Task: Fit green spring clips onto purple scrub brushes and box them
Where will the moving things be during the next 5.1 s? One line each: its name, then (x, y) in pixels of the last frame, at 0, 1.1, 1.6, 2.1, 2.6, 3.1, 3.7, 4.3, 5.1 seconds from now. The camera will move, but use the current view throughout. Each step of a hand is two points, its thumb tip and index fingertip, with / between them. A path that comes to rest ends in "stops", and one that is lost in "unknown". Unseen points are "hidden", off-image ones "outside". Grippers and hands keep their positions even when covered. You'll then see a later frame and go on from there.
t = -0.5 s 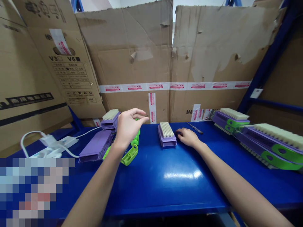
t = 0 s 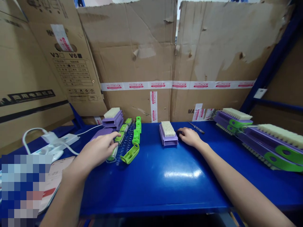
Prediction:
purple scrub brush with white bristles: (168, 134) (168, 134) (166, 126) (164, 132) (172, 128) (170, 128) (169, 132) (170, 131) (163, 126)
green plastic spring clip: (130, 154) (175, 124) (192, 121) (183, 125) (182, 124) (179, 123) (174, 124) (175, 124) (164, 118)
left hand: (119, 142)/(122, 137) (167, 132)/(171, 135) (178, 134)/(170, 129) (167, 138)/(158, 124) (170, 137)/(167, 121) (176, 135)/(168, 120) (172, 135)/(171, 125) (174, 135)/(172, 121) (170, 126)/(160, 119)
right hand: (181, 134)/(177, 132) (179, 120)/(178, 114) (189, 120)/(192, 116) (181, 123)/(184, 118) (182, 121)/(178, 121) (179, 123)/(177, 117) (178, 127)/(174, 122) (174, 127)/(177, 116) (176, 127)/(173, 120)

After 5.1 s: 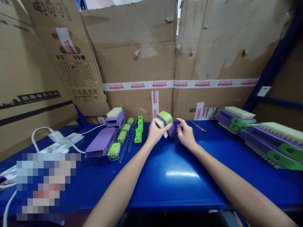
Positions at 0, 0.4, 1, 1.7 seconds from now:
purple scrub brush with white bristles: (164, 125) (166, 128) (170, 127) (171, 128)
green plastic spring clip: (165, 117) (158, 119) hidden hidden
left hand: (171, 125)/(162, 118) (162, 119)/(151, 118) (176, 133)/(166, 120) (174, 133)/(170, 126)
right hand: (178, 125)/(175, 119) (170, 129)/(174, 118) (177, 127)/(177, 124) (178, 129)/(179, 125)

